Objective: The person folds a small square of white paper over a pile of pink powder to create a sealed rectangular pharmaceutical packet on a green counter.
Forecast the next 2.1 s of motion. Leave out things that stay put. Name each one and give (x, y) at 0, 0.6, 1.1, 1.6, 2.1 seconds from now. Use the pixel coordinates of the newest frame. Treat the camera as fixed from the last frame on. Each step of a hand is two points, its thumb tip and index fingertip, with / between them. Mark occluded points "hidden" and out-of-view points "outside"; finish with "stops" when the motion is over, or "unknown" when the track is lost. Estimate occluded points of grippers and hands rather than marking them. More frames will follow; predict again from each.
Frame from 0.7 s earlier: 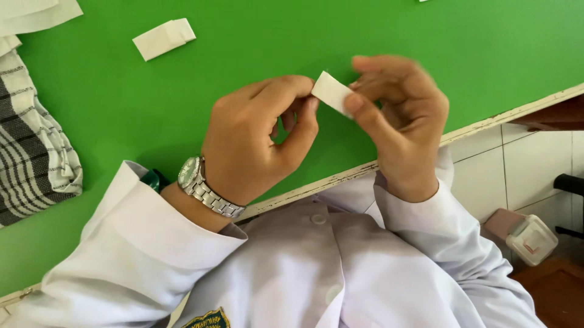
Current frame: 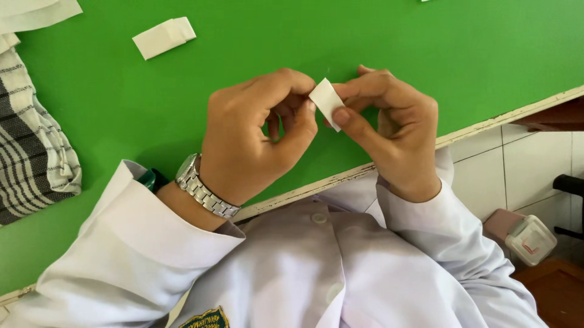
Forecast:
folded white paper packet: (328, 104) (330, 100) (322, 114) (325, 89) (322, 103)
left hand: (309, 107)/(316, 104) (307, 91)/(311, 106) (310, 93)/(300, 115) (302, 77)/(296, 95) (321, 98)/(323, 100)
right hand: (334, 112)/(338, 94) (336, 107)/(342, 89) (336, 116)/(371, 77) (354, 99)/(380, 37) (338, 106)/(348, 98)

